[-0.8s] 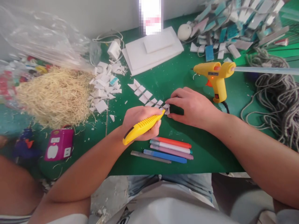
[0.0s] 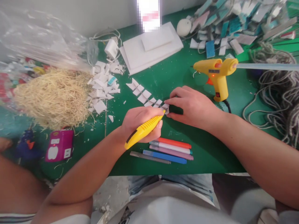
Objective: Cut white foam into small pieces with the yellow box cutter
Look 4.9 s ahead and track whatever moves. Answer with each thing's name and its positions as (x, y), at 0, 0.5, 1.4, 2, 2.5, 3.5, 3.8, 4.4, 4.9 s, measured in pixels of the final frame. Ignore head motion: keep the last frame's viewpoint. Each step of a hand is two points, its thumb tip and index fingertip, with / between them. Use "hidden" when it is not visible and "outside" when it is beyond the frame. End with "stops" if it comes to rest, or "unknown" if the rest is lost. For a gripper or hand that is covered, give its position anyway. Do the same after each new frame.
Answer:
yellow box cutter: (144, 129) (143, 129) (139, 127) (140, 127) (143, 128) (142, 128) stops
left hand: (158, 120)/(164, 117) (163, 117)/(166, 111) (160, 113)/(165, 112) (162, 113)/(167, 111) (165, 113)/(169, 112) (163, 113)/(167, 111) (165, 113)/(168, 112) (164, 114)/(167, 112) (166, 116)/(168, 112)

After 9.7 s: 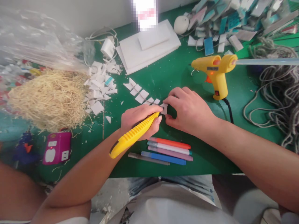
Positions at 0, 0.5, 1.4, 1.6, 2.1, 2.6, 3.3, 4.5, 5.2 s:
yellow box cutter: (134, 134) (125, 135) (124, 134) (124, 134) (126, 136) (128, 138) (127, 137) (123, 135) (127, 131)
segmented white foam strip: (145, 98) (146, 97) (147, 95) (147, 95) (148, 94) stops
left hand: (159, 115)/(164, 113) (153, 115)/(155, 113) (150, 113)/(153, 111) (151, 114)/(153, 111) (151, 115)/(152, 113) (152, 115)/(153, 112) (152, 115)/(153, 113) (151, 113)/(153, 112) (153, 111)/(155, 111)
right hand: (169, 113)/(166, 107) (167, 111)/(169, 112) (162, 112)/(162, 112) stops

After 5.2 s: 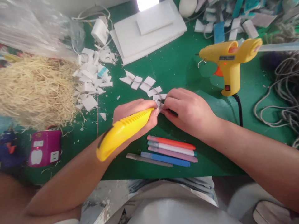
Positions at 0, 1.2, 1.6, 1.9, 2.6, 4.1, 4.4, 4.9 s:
yellow box cutter: (125, 131) (129, 140) (137, 141) (132, 138) (127, 136) (121, 119) (120, 117) (120, 117)
left hand: (155, 107)/(156, 108) (158, 112)/(162, 112) (160, 112)/(162, 111) (157, 113)/(161, 109) (157, 112)/(158, 110) (153, 112)/(155, 110) (151, 110)/(155, 110) (151, 113)/(154, 111)

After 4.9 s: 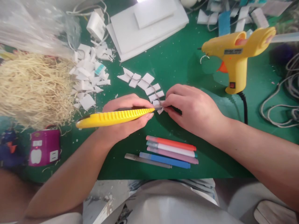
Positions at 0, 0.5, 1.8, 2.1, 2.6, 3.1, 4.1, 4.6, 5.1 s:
yellow box cutter: (116, 117) (119, 119) (121, 128) (125, 135) (122, 133) (119, 132) (114, 132) (111, 136) (114, 135)
left hand: (150, 113)/(153, 110) (153, 114)/(156, 112) (155, 115)/(161, 115) (157, 117)/(165, 116) (156, 113)/(162, 113) (154, 112)/(162, 111) (152, 110)/(158, 109) (152, 113)/(158, 113) (152, 111)/(157, 111)
right hand: (168, 105)/(165, 110) (163, 113)/(163, 109) (164, 108)/(153, 96) (165, 109)/(152, 96) (164, 109)/(151, 94) (165, 107)/(150, 94) (164, 109)/(152, 94) (166, 107)/(156, 97) (166, 106)/(156, 97)

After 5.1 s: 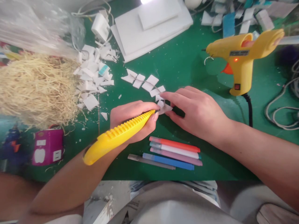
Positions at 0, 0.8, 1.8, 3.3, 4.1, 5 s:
yellow box cutter: (120, 136) (125, 139) (130, 138) (136, 143) (103, 144) (107, 142)
left hand: (156, 112)/(162, 112) (160, 112)/(163, 113) (162, 113)/(166, 112) (163, 116)/(169, 116) (145, 114)/(152, 109) (146, 113)/(154, 110)
right hand: (170, 107)/(160, 98) (169, 107)/(170, 114) (169, 107)/(170, 115) (169, 107)/(170, 115) (167, 110)/(165, 107) (178, 87)/(164, 79)

